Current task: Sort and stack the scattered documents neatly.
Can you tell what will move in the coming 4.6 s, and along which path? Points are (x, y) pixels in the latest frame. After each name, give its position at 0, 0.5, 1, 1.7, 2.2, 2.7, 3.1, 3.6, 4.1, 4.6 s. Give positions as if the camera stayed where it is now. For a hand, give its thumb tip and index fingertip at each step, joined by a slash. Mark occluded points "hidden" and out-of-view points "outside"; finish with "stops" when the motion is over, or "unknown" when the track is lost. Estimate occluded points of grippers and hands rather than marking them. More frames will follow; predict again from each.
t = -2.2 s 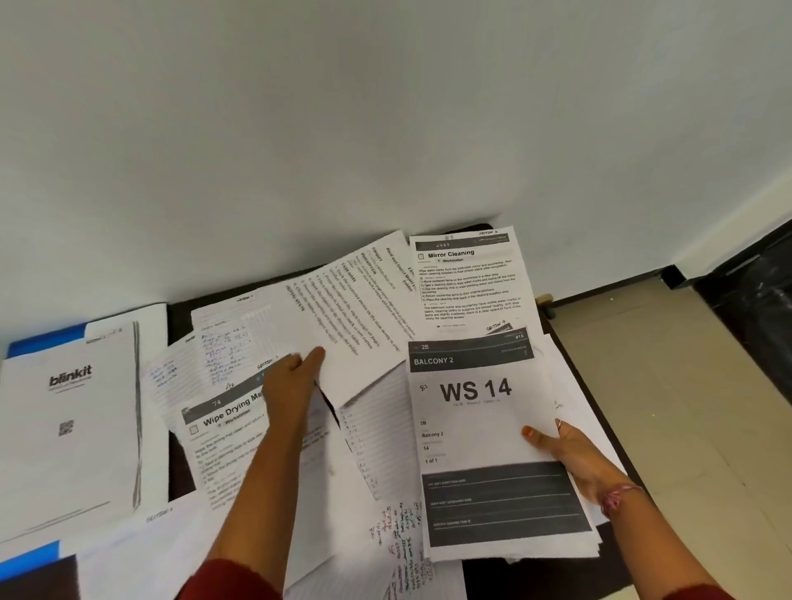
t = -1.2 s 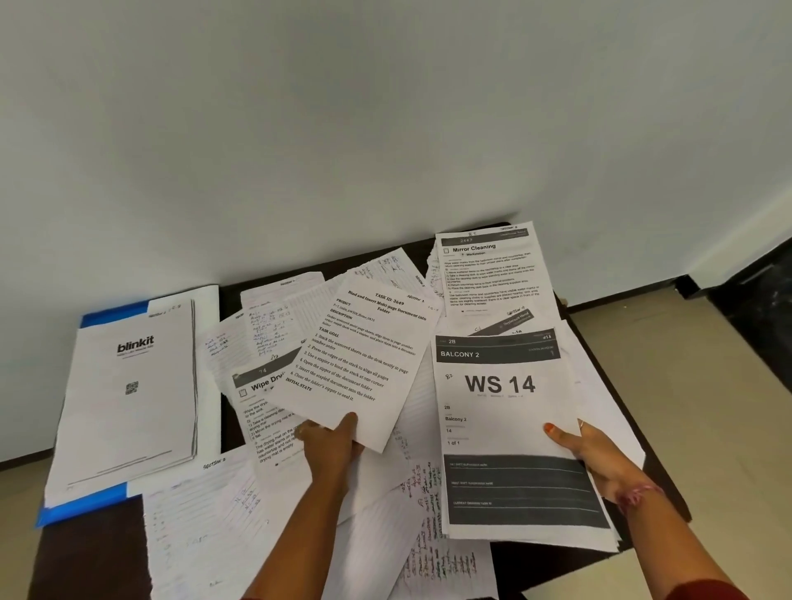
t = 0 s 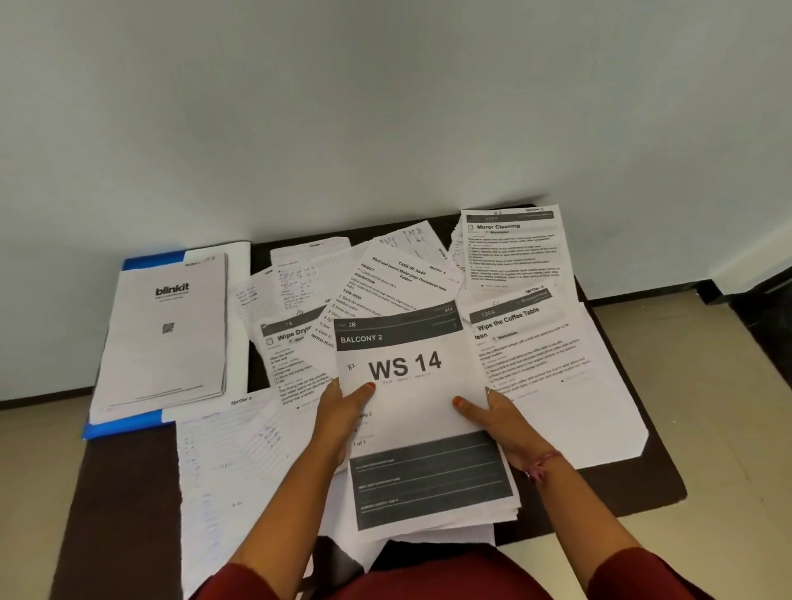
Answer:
WS 14 paper stack: (421, 417) (397, 448) (357, 456) (349, 460) (341, 464) (354, 461) (351, 462) stops
left hand: (372, 384)/(367, 371) (350, 412)/(341, 398) (304, 414)/(304, 402) (283, 396)/(266, 353) (291, 409)/(295, 364) (290, 403)/(303, 394) (292, 402)/(303, 394) (291, 404)/(303, 395) stops
right hand: (454, 394)/(456, 377) (441, 393)/(441, 376) (399, 392)/(411, 367) (394, 385)/(394, 372) (368, 436)/(371, 434) (372, 363)/(377, 342) (384, 356)/(380, 358) (351, 406)/(349, 411) (371, 368)/(374, 351) (370, 361)/(365, 356)

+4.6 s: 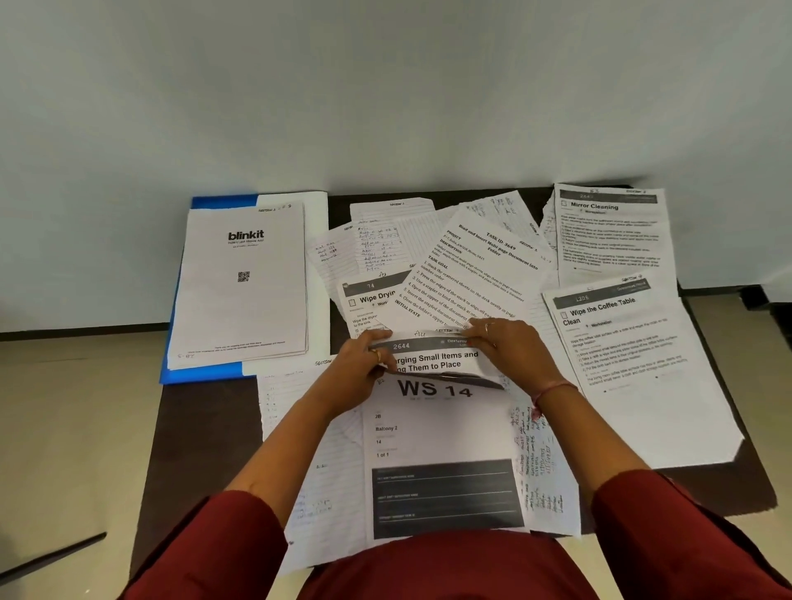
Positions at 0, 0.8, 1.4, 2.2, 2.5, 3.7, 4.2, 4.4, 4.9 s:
WS 14 paper stack: (442, 435) (441, 435) (438, 430) (421, 314) (425, 305) (318, 312) (245, 293) stops
left hand: (376, 369)/(390, 366) (376, 357)/(376, 335) (403, 374)/(394, 367) (378, 318)/(355, 288) (375, 313)/(355, 296) (243, 317)/(247, 309) (179, 318)/(180, 313) stops
right hand: (470, 337)/(462, 331) (473, 333)/(463, 337) (466, 367)/(464, 359) (471, 295)/(484, 267) (467, 296)/(493, 265) (387, 281)/(387, 271) (303, 300)/(304, 295) (295, 299)/(302, 291) (295, 294)/(308, 279)

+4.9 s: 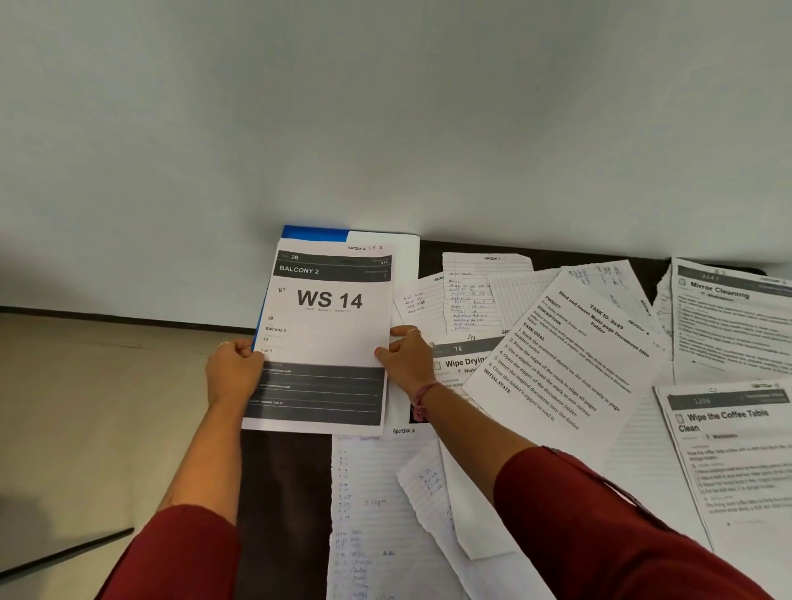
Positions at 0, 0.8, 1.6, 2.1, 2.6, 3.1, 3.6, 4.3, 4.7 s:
Task ID instruction sheet: (569, 367) (588, 383) (633, 418) (690, 468) (701, 478) (704, 498) (758, 529) outside outside
Wipe Drying Mat sheet: (489, 468) (489, 468) (489, 468) (489, 468) (527, 503) (487, 477) (498, 485) (479, 427) (433, 403)
left hand: (259, 353)/(258, 351) (451, 373)/(436, 342) (639, 515)/(591, 447) (712, 572)/(622, 484) (572, 478)/(522, 441) (490, 470)/(456, 437) (485, 455)/(477, 428) (442, 382)/(439, 365) (392, 381)/(384, 361)
right hand: (380, 349)/(393, 333) (571, 416)/(575, 398) (661, 499)/(659, 444) (679, 498)/(662, 446) (673, 498)/(655, 449) (583, 546)/(576, 488) (599, 555)/(590, 497) (605, 551)/(590, 506) (610, 551)/(587, 510)

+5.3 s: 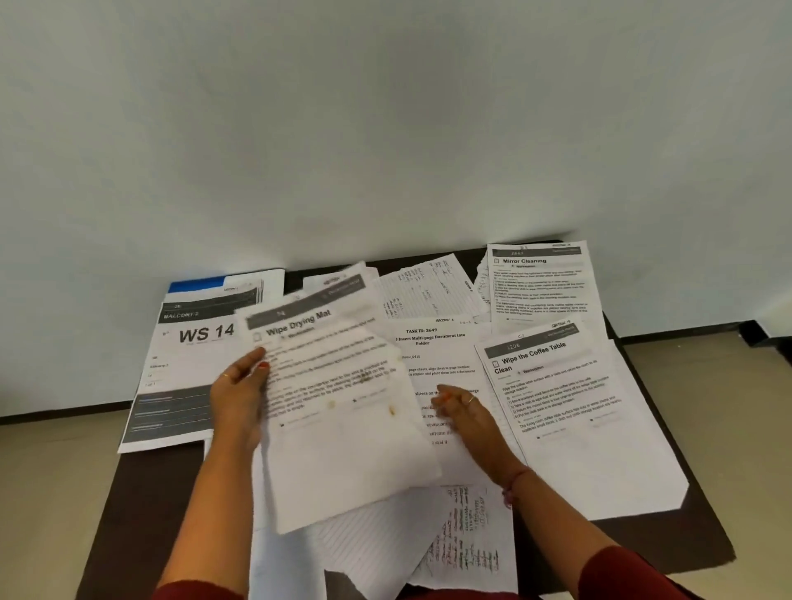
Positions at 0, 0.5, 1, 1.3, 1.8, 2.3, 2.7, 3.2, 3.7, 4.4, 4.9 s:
Wipe Drying Mat sheet: (337, 396) (427, 411) (436, 360) (439, 348) (442, 331) (421, 305) (491, 315) (512, 336) (473, 342) (315, 414) (288, 455)
Mirror Cleaning sheet: (542, 285) (542, 285) (542, 285) (542, 285) (542, 285) (542, 285) (543, 285) (541, 283) (529, 252) (436, 291) (403, 360)
left hand: (266, 367)/(263, 350) (362, 393)/(364, 378) (378, 369)/(366, 360) (399, 367)/(382, 362) (383, 352)/(384, 352) (341, 320)/(338, 316) (390, 338)/(386, 333) (402, 354)/(396, 352) (371, 358)/(364, 347) (288, 391)/(285, 375) (276, 420)/(272, 405)
right hand: (442, 397)/(435, 390) (484, 374)/(480, 376) (473, 373)/(482, 357) (472, 373)/(481, 359) (472, 373)/(481, 360) (497, 358)/(500, 350) (595, 309)/(600, 305) (590, 298)/(591, 295) (586, 256)/(585, 249) (489, 274)/(483, 270) (423, 383)/(420, 377)

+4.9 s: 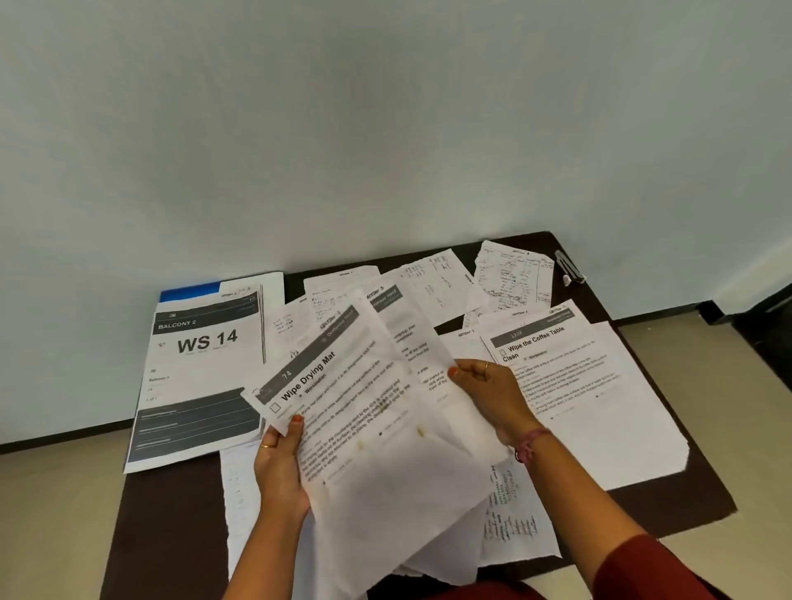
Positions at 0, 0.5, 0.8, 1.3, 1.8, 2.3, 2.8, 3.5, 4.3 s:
Wipe Drying Mat sheet: (369, 439) (380, 451) (401, 450) (508, 422) (580, 390) (580, 392) (589, 385) (539, 328) (505, 406)
left hand: (303, 420)/(298, 406) (313, 423)/(309, 411) (336, 417)/(332, 409) (446, 399)/(450, 395) (533, 389)/(515, 373) (534, 388)/(510, 376) (544, 384)/(521, 362) (520, 394)/(515, 384) (446, 392)/(446, 386)
right hand: (449, 371)/(446, 366) (439, 405)/(431, 400) (465, 391)/(453, 413) (555, 393)/(542, 388) (626, 368)/(616, 368) (620, 361)/(619, 354) (619, 350)/(618, 349) (577, 370)/(579, 338) (552, 384)/(542, 379)

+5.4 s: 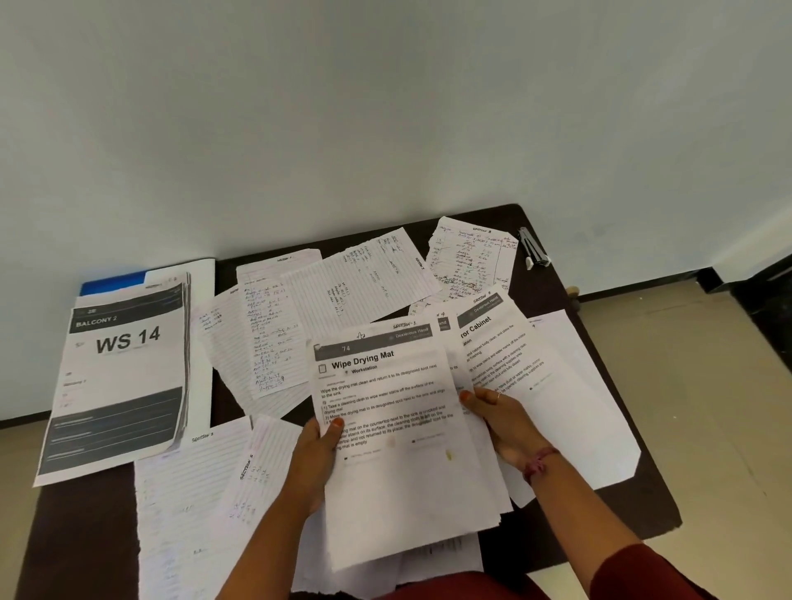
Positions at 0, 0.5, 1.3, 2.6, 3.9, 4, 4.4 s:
Wipe Drying Mat sheet: (403, 439) (400, 420) (391, 384) (338, 410) (306, 345) (308, 343) (297, 334)
Mirror Cabinet sheet: (520, 371) (509, 387) (517, 403) hidden hidden hidden hidden
left hand: (341, 421)/(346, 411) (347, 401)/(348, 389) (362, 390)/(358, 384) (278, 412)/(242, 388) (255, 363)/(243, 343) (260, 362)/(246, 341) (238, 354)/(233, 344)
right hand: (459, 396)/(452, 393) (518, 359)/(534, 347) (530, 364)/(522, 367) (393, 387)/(385, 373) (354, 330)/(368, 301) (352, 326)/(368, 297) (353, 316)/(346, 301)

